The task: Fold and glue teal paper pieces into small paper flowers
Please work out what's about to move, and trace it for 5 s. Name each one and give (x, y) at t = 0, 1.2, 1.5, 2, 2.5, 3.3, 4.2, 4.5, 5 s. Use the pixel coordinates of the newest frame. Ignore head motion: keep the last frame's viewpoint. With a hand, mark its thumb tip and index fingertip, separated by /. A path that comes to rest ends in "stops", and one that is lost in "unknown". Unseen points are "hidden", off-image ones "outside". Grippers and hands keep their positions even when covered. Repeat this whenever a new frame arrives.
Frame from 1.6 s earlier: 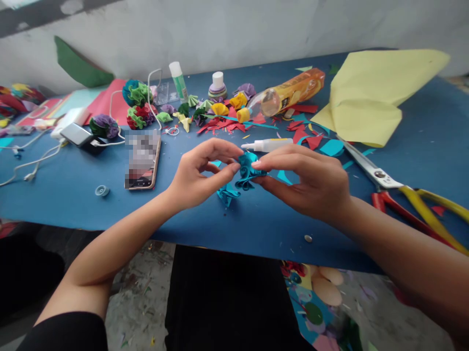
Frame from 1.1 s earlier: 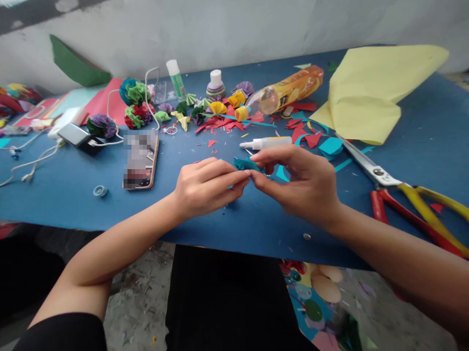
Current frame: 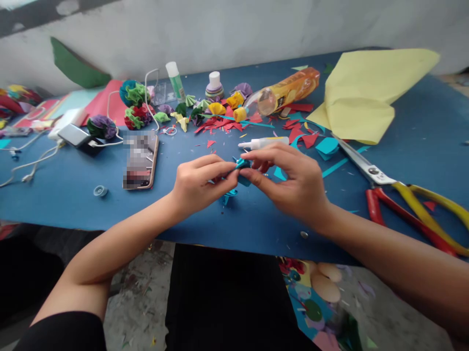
teal folded paper flower: (243, 171) (243, 172) (245, 169) (248, 168) (242, 172) (239, 179) (245, 188) (246, 179) (245, 167)
left hand: (238, 169)/(238, 171) (238, 167)/(245, 170) (245, 169)/(247, 168) (245, 172)/(247, 168) (241, 168)/(244, 167) (251, 183)/(236, 184) (239, 176)/(234, 169) (241, 184)/(231, 166) (239, 168)/(232, 159)
right hand: (241, 170)/(239, 159) (246, 166)/(246, 170) (248, 163)/(248, 168) (247, 160)/(249, 168) (245, 169)/(242, 171) (242, 176)/(241, 179) (254, 176)/(245, 180) (259, 168)/(249, 173) (261, 162)/(251, 166)

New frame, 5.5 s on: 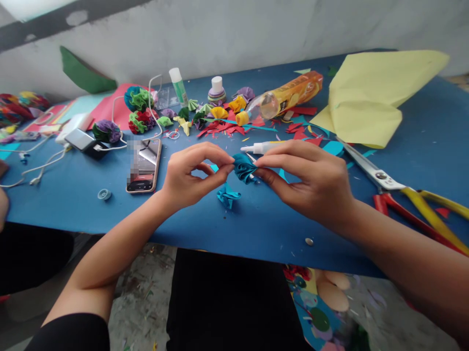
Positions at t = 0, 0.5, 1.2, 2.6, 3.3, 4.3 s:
teal folded paper flower: (245, 168) (244, 170) (240, 169) (243, 176) (245, 173) (243, 180)
left hand: (232, 168)/(233, 166) (241, 177)/(236, 168) (229, 164)/(234, 159) (247, 172)/(237, 163) (243, 167)/(242, 159) (239, 158)/(235, 154)
right hand: (257, 169)/(251, 169) (255, 170)/(248, 170) (252, 172)/(248, 172) (251, 171)/(249, 172) (253, 170)/(248, 171) (258, 173)/(250, 179)

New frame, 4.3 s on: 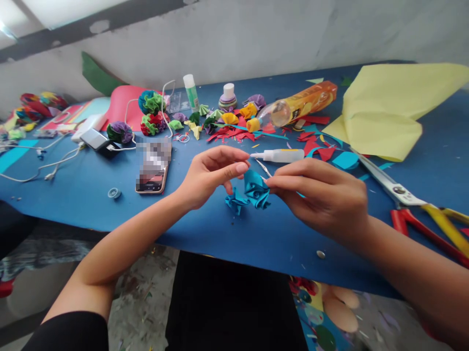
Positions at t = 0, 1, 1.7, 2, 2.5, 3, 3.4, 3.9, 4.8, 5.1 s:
teal folded paper flower: (256, 188) (257, 172) (255, 178) (259, 189) (258, 192) (256, 194) (255, 194) (264, 188) (261, 185) (257, 186)
left hand: (255, 167)/(248, 161) (255, 168)/(244, 174) (256, 172)/(249, 176) (264, 188)/(256, 186) (265, 191)/(258, 183) (254, 185)/(259, 188) (258, 190)/(257, 189) (262, 196)/(254, 194) (260, 187)/(253, 180) (253, 181)/(254, 179)
right hand: (271, 182)/(263, 188) (270, 175)/(264, 160) (261, 180)/(261, 187) (265, 179)/(263, 185) (262, 179)/(258, 182) (261, 184)/(261, 190) (260, 187)/(255, 191) (273, 178)/(263, 182) (264, 183)/(261, 172) (260, 186)/(260, 177)

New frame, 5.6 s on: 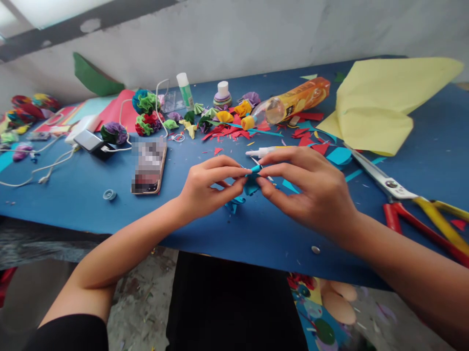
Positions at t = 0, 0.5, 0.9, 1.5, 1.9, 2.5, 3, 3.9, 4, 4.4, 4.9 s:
teal folded paper flower: (252, 180) (250, 181) (253, 174) (257, 178) (253, 174) (255, 171) (250, 177) (253, 181) (253, 182) (251, 184) (248, 179)
left hand: (244, 179)/(251, 174) (248, 182)/(248, 182) (251, 185)/(246, 183) (252, 180)/(246, 169) (246, 181)/(248, 177) (245, 180)/(256, 175) (254, 195)/(246, 190) (250, 184)/(246, 170) (248, 184)/(249, 172) (244, 178)/(256, 168) (248, 181)/(251, 177)
right hand: (260, 176)/(259, 178) (256, 181)/(253, 182) (265, 163)/(255, 148) (259, 169)/(255, 157) (257, 180)/(261, 170) (265, 174)/(261, 178) (258, 190)/(254, 195) (259, 184)/(261, 184) (258, 181)/(259, 178) (257, 179)/(257, 180) (254, 179)/(252, 180)

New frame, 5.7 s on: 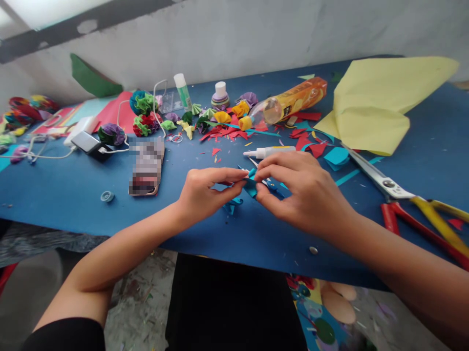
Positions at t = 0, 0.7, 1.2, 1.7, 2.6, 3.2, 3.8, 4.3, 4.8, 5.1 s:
teal folded paper flower: (251, 183) (248, 186) (251, 183) (249, 187) (250, 191) (250, 194) (250, 187) (248, 183) stops
left hand: (243, 182)/(248, 176) (247, 188)/(245, 185) (245, 181)/(254, 169) (246, 185)/(250, 172) (244, 187)/(246, 175) (247, 186)/(255, 175) (244, 182)/(253, 172) (242, 181)/(248, 172) (241, 180)/(249, 174) (242, 182)/(252, 167)

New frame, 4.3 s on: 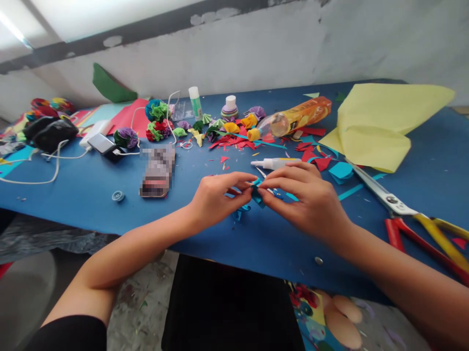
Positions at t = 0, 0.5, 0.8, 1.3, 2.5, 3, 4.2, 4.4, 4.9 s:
left hand: (251, 189)/(257, 181) (250, 189)/(258, 183) (250, 190)/(261, 177) (253, 193)/(262, 183) (254, 195)/(251, 195) (251, 186)/(257, 187) (254, 186)/(257, 186) (250, 184)/(258, 185) (252, 193)/(256, 192)

